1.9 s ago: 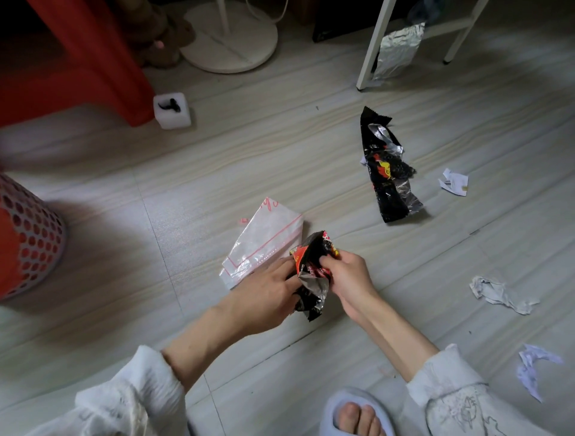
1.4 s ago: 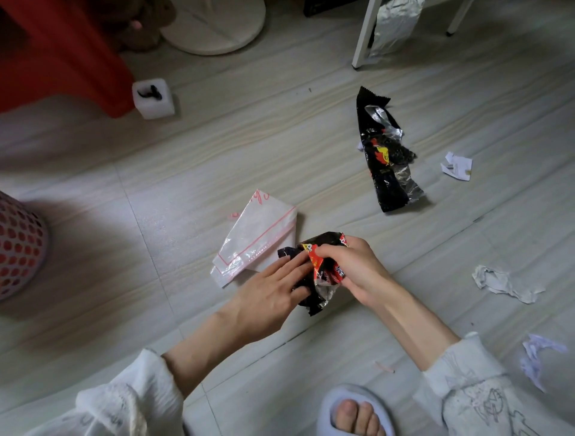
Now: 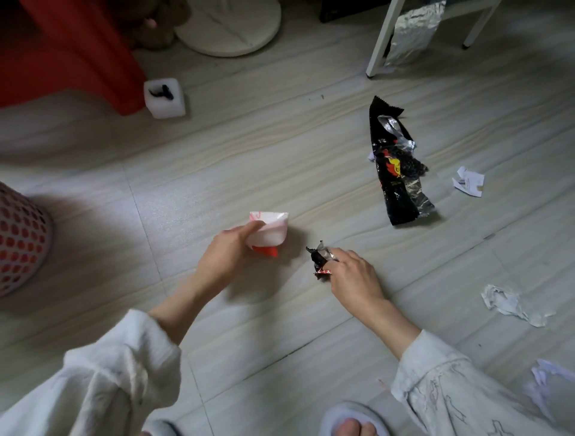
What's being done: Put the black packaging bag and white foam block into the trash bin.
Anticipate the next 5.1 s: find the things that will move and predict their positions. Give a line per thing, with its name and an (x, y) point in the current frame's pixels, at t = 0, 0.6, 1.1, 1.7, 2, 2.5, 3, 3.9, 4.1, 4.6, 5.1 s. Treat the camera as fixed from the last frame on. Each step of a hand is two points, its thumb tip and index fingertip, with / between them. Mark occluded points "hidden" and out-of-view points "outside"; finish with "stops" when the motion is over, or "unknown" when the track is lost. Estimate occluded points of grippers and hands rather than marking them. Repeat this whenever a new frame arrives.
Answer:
crumpled black and red snack wrapper: (321, 261) outside outside outside outside outside outside outside stops
white plastic bag with red print: (268, 230) hidden outside outside outside outside outside outside outside hidden hidden
left hand: (247, 238)/(265, 224) outside outside outside outside outside outside outside outside (146, 151)/(155, 119) (196, 112)/(179, 82)
right hand: (335, 294)/(327, 282) outside outside outside outside outside outside outside (39, 100)/(15, 46) (239, 187)/(253, 143) (245, 193)/(256, 138)

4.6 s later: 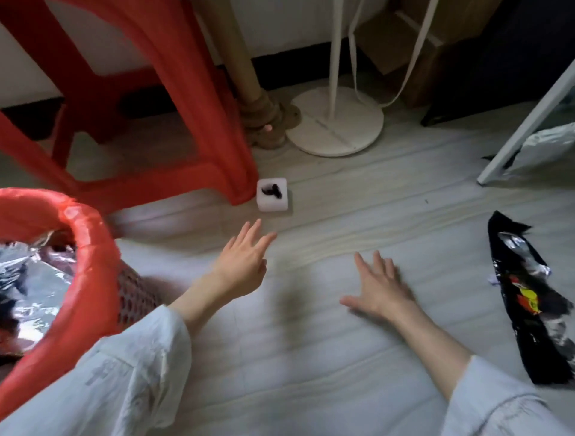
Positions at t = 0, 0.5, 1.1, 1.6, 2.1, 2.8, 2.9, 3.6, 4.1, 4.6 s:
white foam block: (272, 194) (273, 190) (299, 268) (357, 324) (366, 345) hidden hidden outside hidden hidden
long black packaging bag: (528, 297) (528, 297) (528, 297) (543, 302) (483, 313) outside (2, 220) (50, 263) outside outside
left hand: (261, 256)/(273, 226) (300, 210)/(289, 183) (301, 292)/(303, 254) (338, 330)/(352, 287) (342, 340)/(345, 282) outside outside (81, 308)/(89, 265) outside outside
right hand: (340, 299)/(356, 251) (341, 301)/(355, 242) (343, 294)/(356, 247) (514, 349)/(536, 336) (483, 380)/(491, 353) (164, 274)/(166, 239) (162, 275)/(168, 247) (189, 302)/(185, 280) (157, 310)/(156, 280) (99, 340)/(69, 275)

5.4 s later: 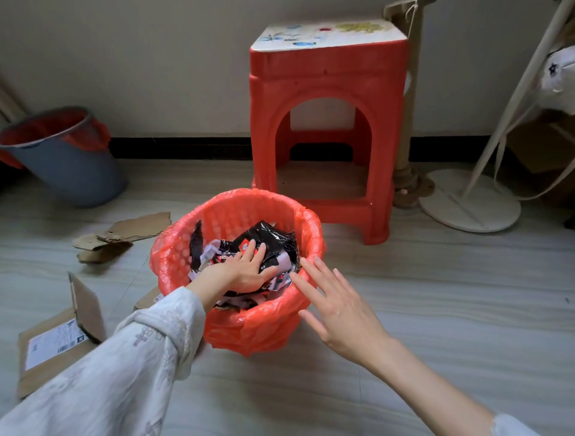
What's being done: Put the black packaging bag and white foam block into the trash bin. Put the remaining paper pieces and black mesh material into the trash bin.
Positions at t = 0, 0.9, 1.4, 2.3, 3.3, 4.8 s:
white foam block: (282, 263) (282, 263) (282, 263) (282, 263) (259, 248) hidden
long black packaging bag: (265, 243) (264, 237) (259, 238) (229, 247) (228, 249) hidden
left hand: (277, 269)/(263, 243) (264, 251)/(264, 235) (276, 264)/(260, 233) (249, 268)/(243, 243) (225, 282)/(241, 254) (502, 375)/(517, 364)
right hand: (302, 309)/(295, 273) (305, 325)/(293, 278) (305, 308)/(290, 267) (306, 313)/(289, 268) (268, 267)/(283, 260) outside

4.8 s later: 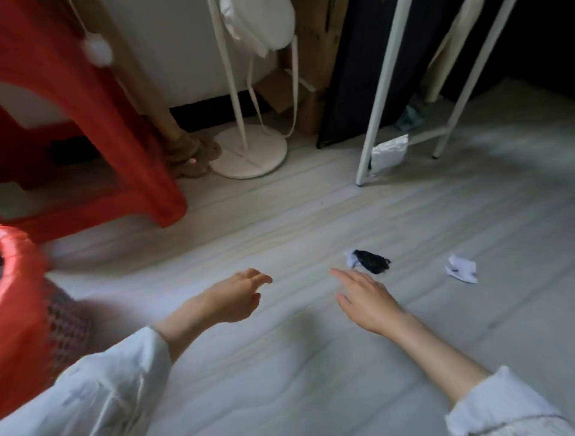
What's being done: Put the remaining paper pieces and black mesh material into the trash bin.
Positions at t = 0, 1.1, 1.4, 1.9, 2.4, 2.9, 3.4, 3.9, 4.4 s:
small black scrap with paper bit: (369, 262) (375, 280) (362, 292) (246, 217) outside outside hidden hidden hidden
white printed paper piece: (462, 269) (412, 295) (403, 304) (287, 246) outside outside stops
left hand: (259, 288)/(273, 272) (346, 292)/(364, 284) (335, 303)/(351, 296) (237, 222)/(247, 215) outside outside (138, 198)/(149, 174) (306, 196)/(312, 185) (311, 192)/(316, 186)
right hand: (336, 288)/(330, 262) (405, 313)/(407, 292) (406, 338)/(405, 319) (288, 248)/(292, 250) outside outside (204, 206)/(208, 210) (392, 166)/(390, 161) (392, 151)/(389, 153)

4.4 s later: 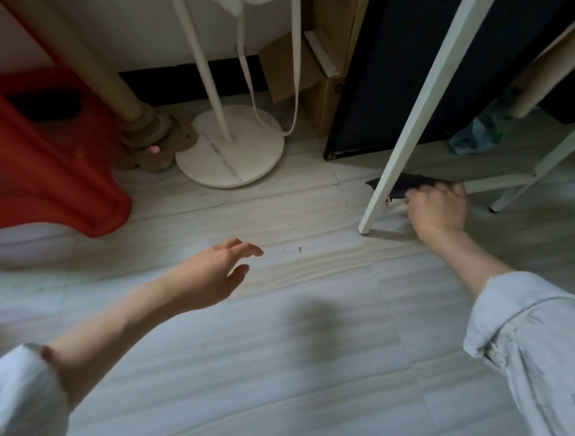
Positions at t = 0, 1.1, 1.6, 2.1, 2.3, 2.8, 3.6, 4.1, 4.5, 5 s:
silver foil wrapper: (404, 186) outside outside outside outside outside outside hidden hidden hidden
left hand: (251, 259)/(266, 245) outside outside outside outside outside outside outside outside outside
right hand: (414, 198)/(411, 196) outside outside outside outside outside outside outside outside/(18, 242) outside

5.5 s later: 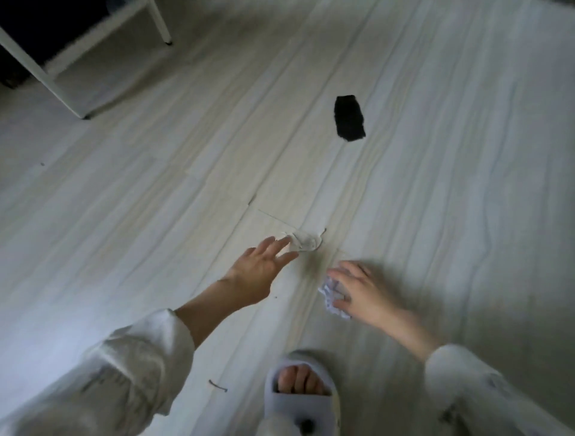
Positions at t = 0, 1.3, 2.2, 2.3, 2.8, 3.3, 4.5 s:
crumpled white tissue: (304, 240) (227, 343) (231, 247) (224, 255) (175, 277) (159, 280) hidden
crumpled pale purple paper: (334, 297) (255, 310) (329, 142) (315, 152) (246, 238) (235, 257) hidden
black mesh piece: (349, 118) (349, 118) (350, 119) (331, 126) (267, 210) (242, 233) hidden
small thin tan strip: (217, 387) (228, 374) (231, 233) (224, 243) hidden hidden hidden
left hand: (265, 271)/(296, 243) (221, 364)/(221, 357) (229, 227)/(232, 227) (223, 237)/(225, 238) (167, 257)/(177, 257) (136, 268)/(151, 266) unknown
right hand: (332, 302)/(324, 274) (262, 307)/(255, 305) (335, 144)/(342, 137) (323, 155)/(327, 151) (253, 244)/(248, 230) (250, 268)/(248, 257) unknown

